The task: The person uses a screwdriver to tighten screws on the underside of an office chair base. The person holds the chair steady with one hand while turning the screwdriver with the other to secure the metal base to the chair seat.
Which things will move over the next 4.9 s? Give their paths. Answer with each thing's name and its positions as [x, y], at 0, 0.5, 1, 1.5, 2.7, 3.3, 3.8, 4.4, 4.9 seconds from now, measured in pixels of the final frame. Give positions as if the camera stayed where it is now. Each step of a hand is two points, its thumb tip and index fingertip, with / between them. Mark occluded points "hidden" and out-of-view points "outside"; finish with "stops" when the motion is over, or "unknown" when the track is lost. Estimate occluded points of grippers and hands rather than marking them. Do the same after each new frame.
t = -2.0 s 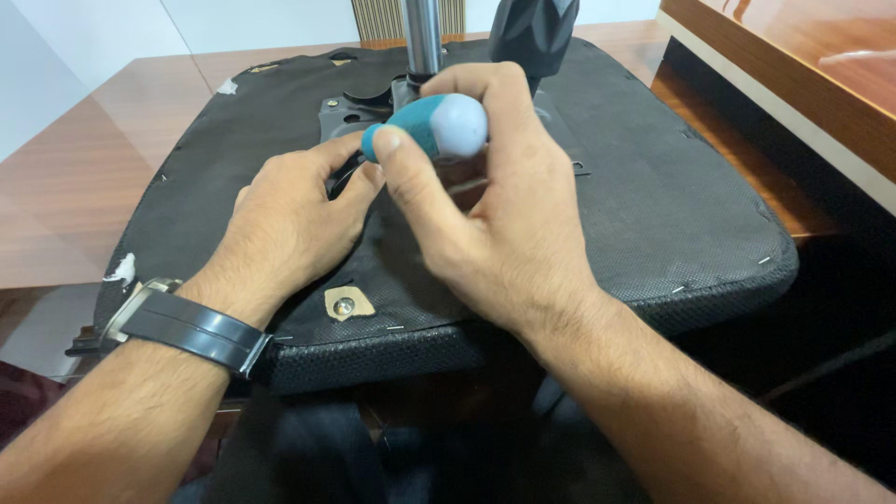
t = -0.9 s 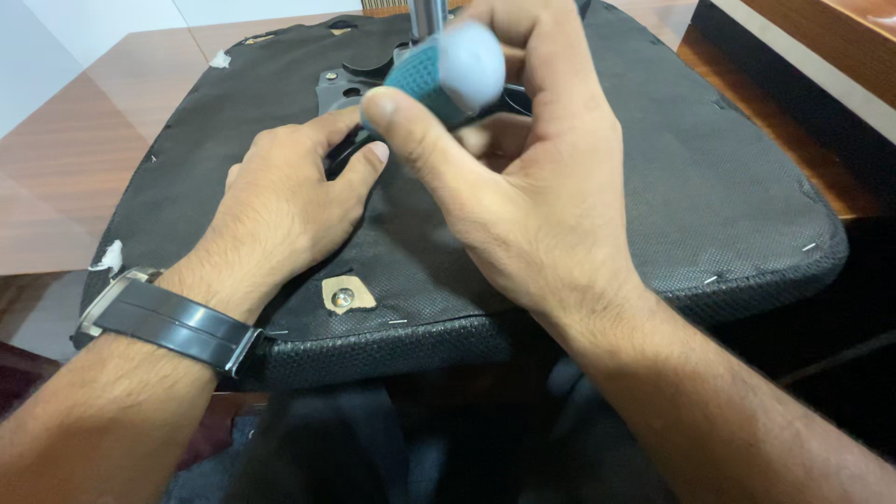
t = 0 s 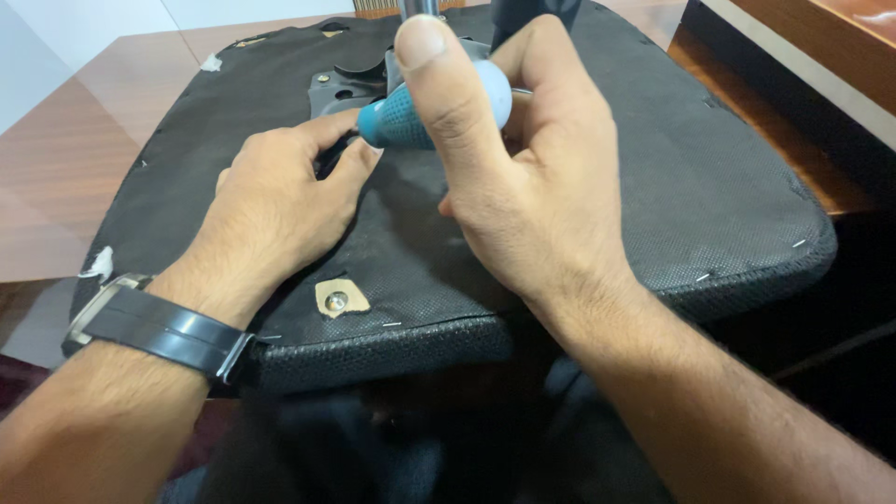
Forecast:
teal and light blue screwdriver: [413, 115] [412, 98] [443, 133] [435, 93] [455, 127] [451, 116] [437, 80] stops
left hand: [369, 158]/[371, 131] [377, 146]/[370, 112] [382, 152]/[372, 140] [386, 149]/[377, 120] [391, 160]/[379, 129] [379, 159]/[367, 135] [390, 152]/[367, 119] [377, 162]/[357, 133] [380, 155]/[360, 125]
right hand: [421, 57]/[474, 112] [381, 153]/[398, 74] [376, 131]/[425, 56] [406, 118]/[458, 106] [434, 87]/[483, 96] [428, 90]/[485, 94] [439, 113]/[467, 32] [436, 105]/[480, 35] [420, 107]/[467, 34]

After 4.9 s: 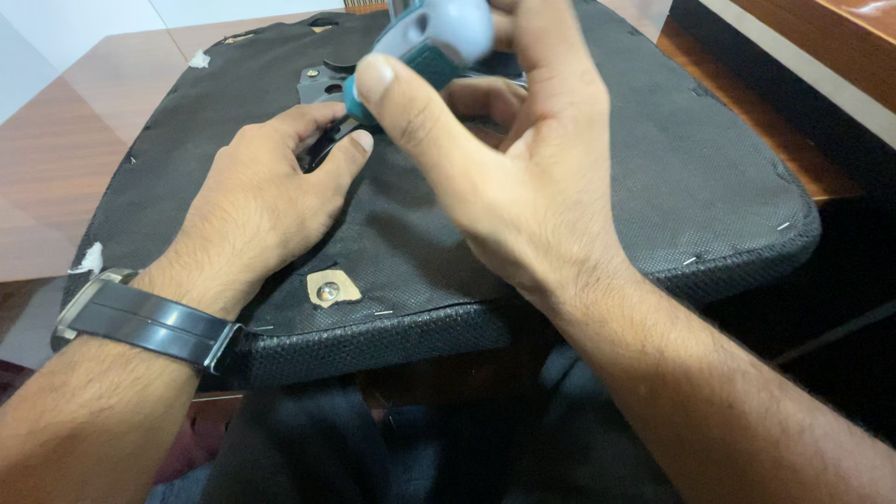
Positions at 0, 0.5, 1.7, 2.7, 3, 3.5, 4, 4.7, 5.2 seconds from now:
teal and light blue screwdriver: [409, 59] [424, 93] [416, 61] [418, 115] [403, 77] [406, 77] [394, 86] [351, 130] [409, 103]
left hand: [361, 145]/[341, 117] [368, 138]/[356, 115] [353, 153]/[338, 127] [375, 147]/[375, 115] [372, 129]/[363, 119] [358, 137]/[361, 122] [359, 139]/[353, 154] [363, 173]/[360, 147] [364, 146]/[355, 128]
right hand: [391, 88]/[437, 15] [406, 50]/[476, 10] [412, 98]/[435, 31] [399, 64]/[452, 109] [363, 86]/[391, 51] [405, 72]/[443, 28] [355, 110]/[398, 50] [325, 179]/[328, 68] [350, 108]/[384, 66]

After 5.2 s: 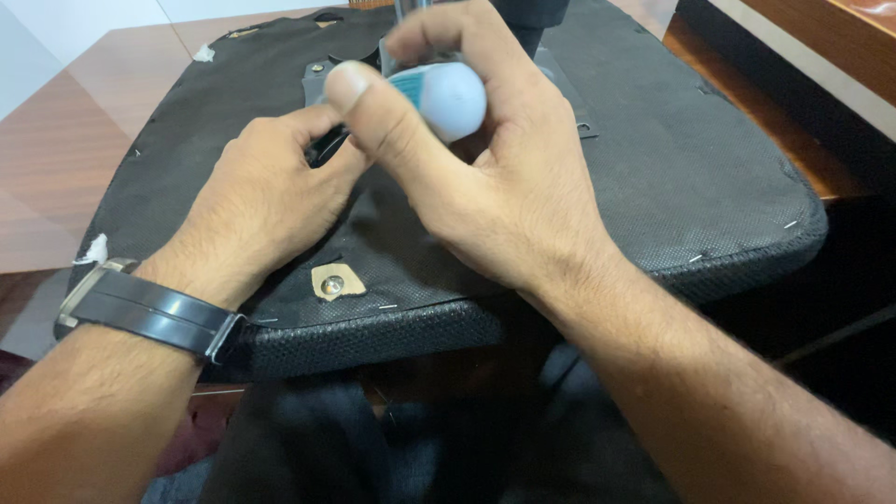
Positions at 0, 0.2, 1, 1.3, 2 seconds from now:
teal and light blue screwdriver: [414, 101] [373, 98] [426, 94] [395, 78] [426, 75]
left hand: [369, 144]/[359, 125] [350, 157]/[361, 124] [380, 142]/[361, 128] [367, 135]/[352, 122] [368, 139]/[351, 112]
right hand: [355, 105]/[389, 64] [352, 157]/[359, 74] [375, 102]/[418, 58] [379, 140]/[383, 51] [453, 79]/[452, 43]

